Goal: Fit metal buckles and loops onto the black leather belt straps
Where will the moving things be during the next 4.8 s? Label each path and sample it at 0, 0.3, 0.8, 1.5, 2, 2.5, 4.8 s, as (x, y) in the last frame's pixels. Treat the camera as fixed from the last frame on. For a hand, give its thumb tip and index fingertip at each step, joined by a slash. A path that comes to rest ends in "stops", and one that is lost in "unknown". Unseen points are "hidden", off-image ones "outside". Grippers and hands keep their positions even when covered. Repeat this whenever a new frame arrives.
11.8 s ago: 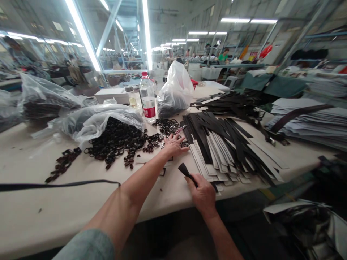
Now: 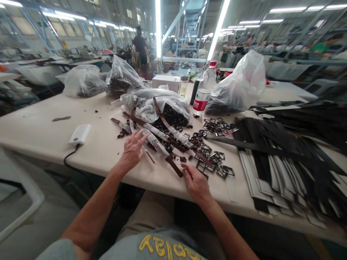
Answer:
brown strap in white wrapping: (155, 143) (151, 145) (155, 154) (165, 165) (168, 166) (168, 169) (198, 233)
left hand: (139, 150)/(147, 136) (159, 173)/(157, 165) (162, 167)/(161, 168) (162, 163)/(166, 164) (174, 170)/(170, 170) (177, 173)/(178, 170) (172, 176)/(180, 180)
right hand: (186, 171)/(181, 165) (169, 175)/(174, 162) (174, 187)/(167, 190) (200, 217)/(186, 211) (203, 215)/(190, 209) (209, 217)/(199, 205) outside

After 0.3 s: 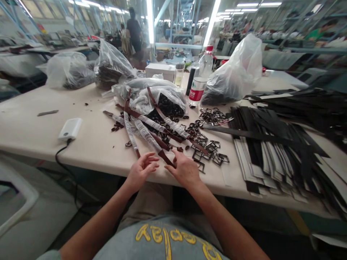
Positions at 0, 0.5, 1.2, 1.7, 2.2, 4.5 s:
brown strap in white wrapping: (147, 136) (151, 145) (162, 156) (165, 157) (165, 160) (196, 216)
left hand: (156, 164)/(154, 156) (159, 158)/(159, 159) (159, 154)/(163, 154) (171, 160)/(167, 161) (174, 163)/(175, 160) (170, 166)/(178, 170)
right hand: (167, 165)/(171, 152) (171, 176)/(165, 180) (197, 201)/(184, 197) (200, 199)/(187, 196) (205, 201)/(196, 191) (256, 258)/(235, 243)

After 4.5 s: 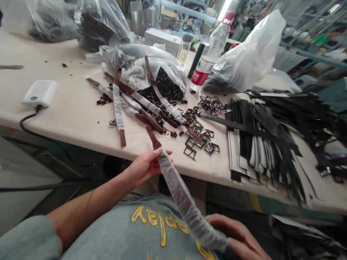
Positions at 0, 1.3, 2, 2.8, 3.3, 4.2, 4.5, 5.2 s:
brown strap in white wrapping: (183, 199) (185, 198) (188, 202) (191, 193) (198, 197) (189, 206) (196, 212) (190, 208)
left hand: (162, 149)/(170, 154) (172, 170)/(168, 178) (165, 170)/(168, 179) (167, 189)/(172, 192) (168, 212)/(175, 214) (165, 179)/(160, 176) (163, 175)/(157, 172) (181, 205)/(183, 197)
right hand: (229, 234)/(212, 221) (191, 205)/(193, 223) (196, 208)/(194, 222) (186, 190)/(185, 189) (196, 194)/(194, 190) (189, 205)/(193, 221) (199, 214)/(203, 232) (193, 211)/(199, 228)

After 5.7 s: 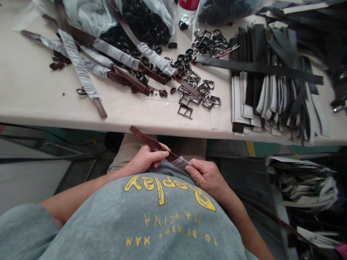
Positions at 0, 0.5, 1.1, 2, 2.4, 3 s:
brown strap in white wrapping: (182, 164) (177, 168) (177, 165) (175, 160) (173, 161) (174, 164)
small brown keeper loop: (167, 152) (156, 155) (131, 152) (145, 150) (144, 152) (143, 154)
left hand: (170, 153)/(169, 154) (162, 157)/(160, 155) (132, 150)/(132, 153) (141, 146)/(146, 145) (142, 154)/(144, 145) (140, 157)/(143, 149)
right hand: (185, 166)/(195, 177) (182, 170)/(194, 181) (184, 164)/(190, 175) (153, 155)/(151, 149) (151, 157)/(150, 154) (150, 158)/(152, 160)

